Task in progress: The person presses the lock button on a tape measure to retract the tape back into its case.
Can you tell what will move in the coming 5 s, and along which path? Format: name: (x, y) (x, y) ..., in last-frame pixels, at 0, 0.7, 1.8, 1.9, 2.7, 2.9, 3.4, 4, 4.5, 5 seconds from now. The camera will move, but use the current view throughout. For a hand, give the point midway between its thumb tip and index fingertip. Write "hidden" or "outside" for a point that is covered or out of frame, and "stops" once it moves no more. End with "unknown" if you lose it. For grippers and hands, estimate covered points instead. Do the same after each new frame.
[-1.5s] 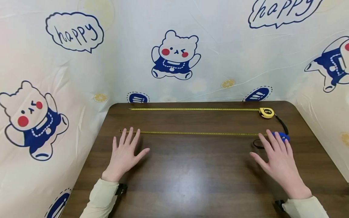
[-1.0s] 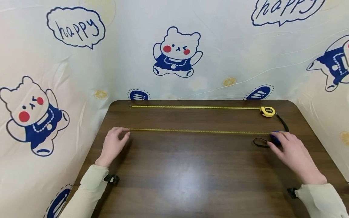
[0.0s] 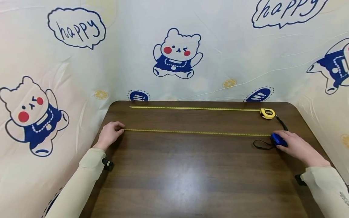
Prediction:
blue tape measure: (279, 140) (279, 139) (284, 136) (282, 136) (275, 138) (274, 139) (269, 139) (262, 139) (257, 139) (251, 139)
left hand: (118, 129) (116, 130) (119, 130) (120, 130) (127, 129) (129, 129) (132, 129) (135, 130) (139, 130) (142, 130)
right hand: (271, 140) (271, 139) (278, 144) (277, 144) (268, 139) (266, 139) (261, 140) (254, 139) (249, 139) (243, 139)

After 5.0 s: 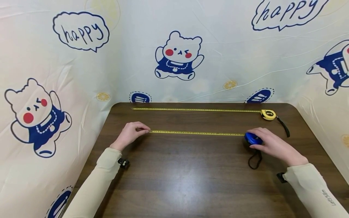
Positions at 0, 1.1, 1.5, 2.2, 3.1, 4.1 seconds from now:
blue tape measure: (252, 139) (244, 140) (241, 140) (235, 140) (228, 140) (220, 139)
left hand: (144, 131) (151, 133) (153, 133) (157, 133) (162, 133) (169, 133)
right hand: (244, 140) (235, 140) (232, 140) (226, 140) (218, 140) (210, 140)

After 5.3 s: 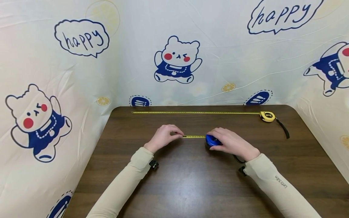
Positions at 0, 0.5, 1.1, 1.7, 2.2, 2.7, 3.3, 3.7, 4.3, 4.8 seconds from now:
blue tape measure: (213, 141) (211, 142) (208, 143) (206, 143) (206, 143) (210, 144) (227, 143) (238, 143) (258, 144) (262, 146)
left hand: (178, 136) (182, 137) (187, 138) (191, 139) (192, 140) (190, 139) (180, 139) (174, 138) (165, 139) (161, 137)
right hand: (204, 142) (201, 143) (198, 144) (197, 145) (197, 145) (201, 145) (218, 143) (229, 143) (248, 144) (253, 146)

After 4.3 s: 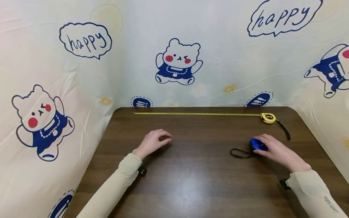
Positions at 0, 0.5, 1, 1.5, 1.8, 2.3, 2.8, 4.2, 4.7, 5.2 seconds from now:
yellow tape measure: (268, 118) (268, 118) (268, 118) (268, 118) (268, 118) (268, 118) (267, 117) (266, 116) (268, 118) (275, 120)
left hand: (166, 139) (162, 138) (155, 135) (147, 128) (143, 125) (138, 118) (134, 113) (127, 115) (126, 117) (126, 118)
right hand: (249, 145) (253, 147) (255, 142) (261, 132) (262, 127) (263, 123) (263, 118) (261, 118) (262, 120) (267, 123)

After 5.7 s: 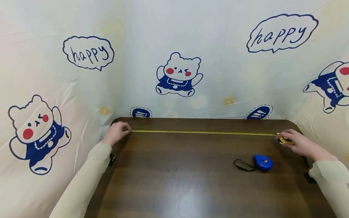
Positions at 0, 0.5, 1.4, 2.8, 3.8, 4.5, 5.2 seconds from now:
yellow tape measure: (285, 139) (289, 143) (294, 146) (296, 147) (289, 146) (281, 147) (276, 146)
left hand: (124, 131) (122, 135) (119, 137) (118, 138) (124, 140) (127, 139) (132, 138)
right hand: (275, 142) (280, 146) (286, 150) (289, 153) (280, 146) (273, 146) (268, 146)

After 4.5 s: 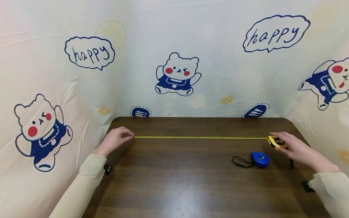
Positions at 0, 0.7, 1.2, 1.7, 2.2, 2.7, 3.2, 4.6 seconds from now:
yellow tape measure: (276, 142) (272, 141) (266, 141) (261, 141) (258, 140) (255, 140) (250, 141) (238, 142)
left hand: (127, 138) (132, 137) (135, 137) (139, 136) (141, 136) (144, 136) (147, 135) (157, 137)
right hand: (269, 143) (264, 143) (259, 142) (253, 142) (250, 142) (246, 142) (241, 142) (229, 143)

